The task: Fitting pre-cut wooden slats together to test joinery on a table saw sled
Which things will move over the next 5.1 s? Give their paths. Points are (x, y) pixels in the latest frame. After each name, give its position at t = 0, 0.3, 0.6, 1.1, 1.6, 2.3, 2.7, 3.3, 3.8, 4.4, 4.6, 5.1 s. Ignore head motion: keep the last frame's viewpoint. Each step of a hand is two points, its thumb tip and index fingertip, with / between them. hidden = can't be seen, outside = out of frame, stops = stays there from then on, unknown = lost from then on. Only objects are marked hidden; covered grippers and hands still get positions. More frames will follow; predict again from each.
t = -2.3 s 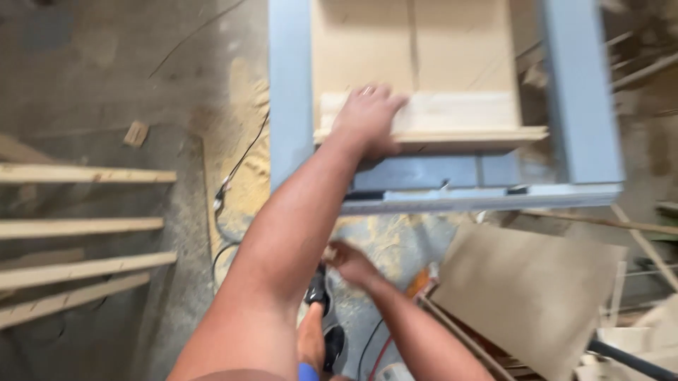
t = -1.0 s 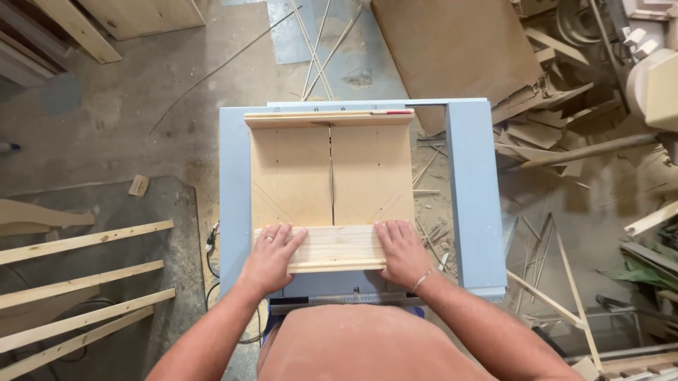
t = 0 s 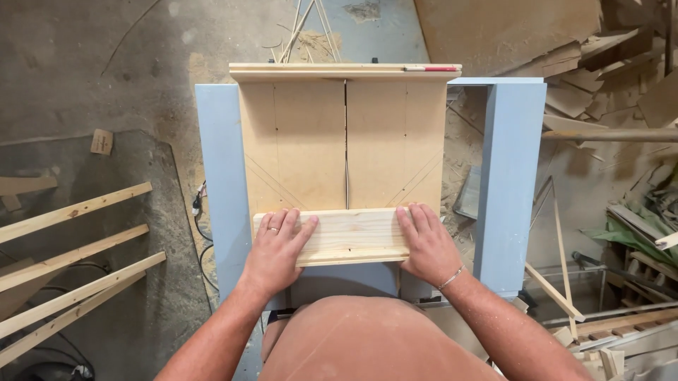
wooden crosscut sled: (344, 159) (345, 143) (344, 124) (344, 69) (344, 139) (346, 168) (349, 169) (349, 166) (349, 166) (347, 172) (347, 172) (347, 141)
pale pine board: (341, 230) (341, 215) (342, 198) (338, 141) (340, 209) (344, 237) (345, 237) (347, 236) (347, 235) (345, 241) (346, 241) (346, 211)
left hand: (296, 261)/(313, 222) (297, 246)/(314, 206) (295, 229)/(312, 187) (293, 178)/(309, 131) (296, 242)/(311, 199) (291, 249)/(280, 221) (292, 249)/(269, 221) (295, 257)/(268, 221) (294, 256)/(269, 222) (282, 280)/(267, 224) (273, 278)/(267, 224) (274, 250)/(267, 195)
right hand: (398, 254)/(399, 211) (398, 240)/(400, 195) (401, 224)/(400, 177) (397, 175)/(402, 123) (398, 235)/(399, 189) (403, 247)/(407, 216) (410, 232)/(415, 214) (410, 230)/(418, 215) (411, 229)/(418, 214) (414, 275)/(419, 218) (423, 272)/(419, 219) (421, 240)/(418, 186)

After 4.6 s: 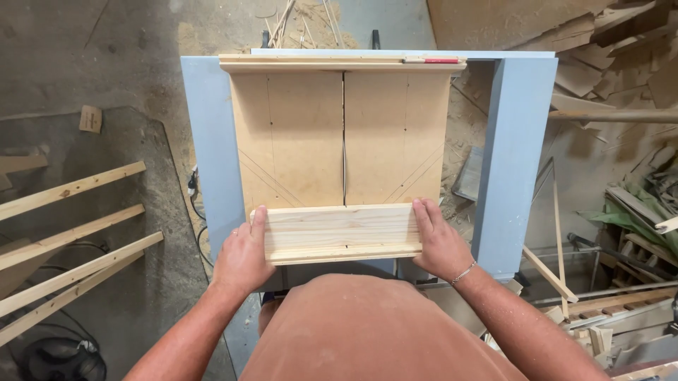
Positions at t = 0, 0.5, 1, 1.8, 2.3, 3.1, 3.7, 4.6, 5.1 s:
wooden crosscut sled: (342, 155) (342, 122) (344, 31) (342, 153) (341, 153) (343, 152) (341, 138) (339, 57) (340, 159)
pale pine board: (340, 225) (340, 196) (340, 114) (340, 224) (340, 224) (341, 223) (339, 211) (338, 134) (341, 229)
left hand: (266, 263)/(259, 208) (266, 235)/(258, 178) (267, 157)/(250, 98) (268, 259)/(260, 207) (264, 256)/(259, 207) (265, 257)/(261, 206) (265, 247)/(259, 194) (263, 173)/(251, 118) (269, 265)/(261, 214)
right hand: (418, 256)/(416, 203) (417, 225)/(415, 169) (421, 151)/(420, 91) (416, 252)/(414, 198) (417, 252)/(416, 200) (416, 250)/(415, 199) (415, 241)/(414, 187) (418, 168)/(418, 110) (418, 258)/(414, 206)

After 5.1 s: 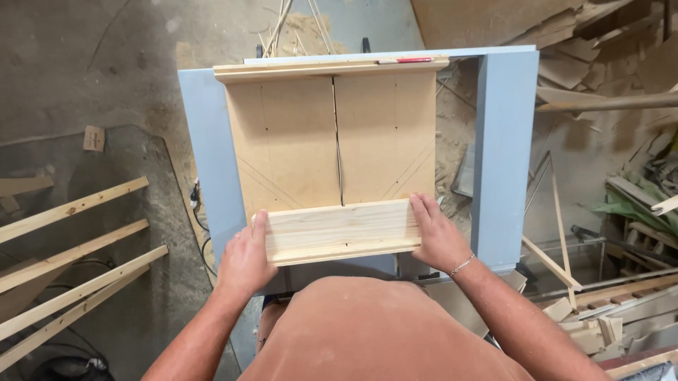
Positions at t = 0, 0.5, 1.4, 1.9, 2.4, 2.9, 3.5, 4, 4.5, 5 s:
wooden crosscut sled: (336, 156) (337, 154) (337, 154) (338, 155) (337, 153) (329, 65) (330, 82) (335, 144) stops
pale pine board: (340, 224) (341, 223) (342, 222) (342, 223) (340, 221) (332, 138) (335, 158) (341, 213) stops
left hand: (271, 263)/(261, 214) (268, 259)/(261, 210) (270, 260)/(263, 209) (270, 261)/(263, 209) (269, 255)/(262, 204) (261, 182)/(252, 126) (265, 200)/(253, 144) (266, 250)/(260, 199) stops
right hand: (418, 250)/(411, 198) (418, 247)/(412, 196) (419, 246)/(414, 196) (417, 246)/(413, 196) (415, 243)/(411, 192) (413, 166)/(409, 110) (413, 186)/(409, 134) (415, 238)/(411, 186) stops

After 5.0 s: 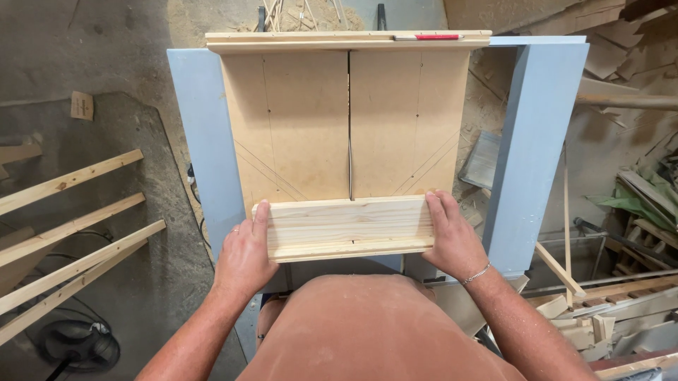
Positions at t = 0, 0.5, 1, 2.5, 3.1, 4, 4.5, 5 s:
wooden crosscut sled: (347, 143) (347, 143) (346, 126) (345, 150) (346, 148) (341, 35) (341, 93) (345, 155)
pale pine board: (350, 220) (349, 220) (348, 206) (347, 225) (348, 223) (344, 111) (344, 176) (349, 228)
left hand: (269, 254)/(262, 203) (267, 255)/(262, 203) (265, 243)/(260, 188) (264, 262)/(260, 209) (265, 258)/(263, 206) (258, 162)/(249, 95) (266, 220)/(256, 160) (266, 264)/(264, 213)
right hand: (427, 245)/(427, 195) (426, 246)/(427, 195) (426, 236)/(427, 181) (424, 252)/(425, 199) (427, 250)/(426, 198) (430, 153)/(436, 86) (425, 208)/(429, 148) (425, 254)/(425, 203)

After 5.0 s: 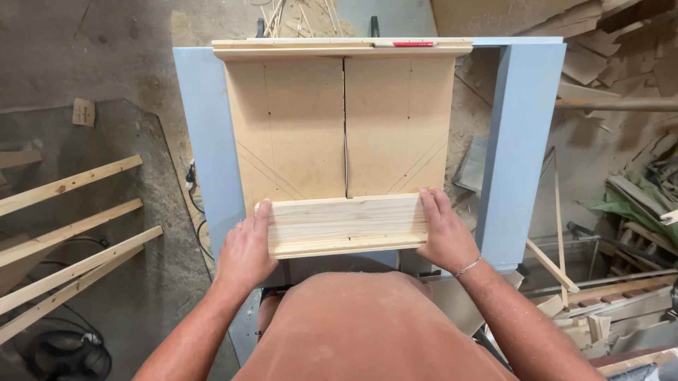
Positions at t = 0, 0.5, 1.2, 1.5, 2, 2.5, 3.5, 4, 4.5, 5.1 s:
wooden crosscut sled: (343, 145) (343, 142) (341, 110) (337, 44) (339, 75) (343, 149) (344, 147) (342, 148) (341, 127) (340, 38)
pale pine board: (347, 217) (348, 216) (348, 188) (342, 117) (342, 155) (348, 220) (349, 219) (348, 220) (347, 202) (344, 103)
left hand: (266, 252)/(264, 201) (266, 251)/(264, 199) (265, 230)/(261, 171) (261, 164)/(253, 99) (264, 196)/(257, 136) (268, 255)/(267, 203) (267, 254)/(267, 200) (268, 256)/(267, 201) (265, 242)/(264, 186) (257, 151)/(254, 89)
right hand: (421, 243)/(420, 192) (419, 242)/(422, 191) (418, 218)/(423, 162) (422, 154)/(427, 91) (421, 185)/(423, 128) (420, 247)/(421, 195) (417, 245)/(423, 194) (420, 246)/(422, 195) (420, 231)/(423, 176) (421, 140)/(429, 83)

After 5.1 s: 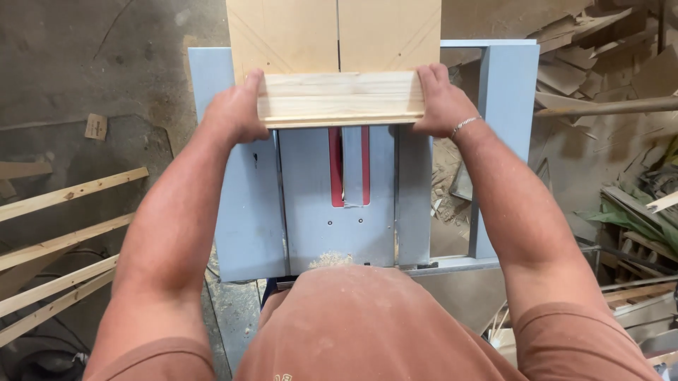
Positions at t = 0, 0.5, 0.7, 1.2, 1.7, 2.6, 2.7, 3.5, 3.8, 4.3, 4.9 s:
wooden crosscut sled: (337, 34) (338, 101) (339, 139) (340, 137) (341, 136) (340, 125) (338, 108) (335, 86) (339, 130) stops
pale pine board: (341, 93) (343, 174) (345, 206) (346, 205) (348, 204) (346, 195) (346, 179) (341, 158) (345, 200) stops
left hand: (262, 136)/(260, 81) (270, 211)/(266, 161) (268, 238)/(268, 190) (268, 238)/(269, 187) (269, 237)/(270, 186) (269, 230)/(269, 177) (268, 217)/(266, 162) (268, 195)/(264, 142) (270, 235)/(269, 185) stops
right hand: (413, 128)/(418, 75) (414, 206)/(416, 151) (414, 233)/(415, 181) (414, 232)/(416, 182) (414, 231)/(418, 181) (413, 222)/(417, 171) (414, 207)/(417, 154) (413, 188)/(415, 133) (415, 227)/(415, 175) stops

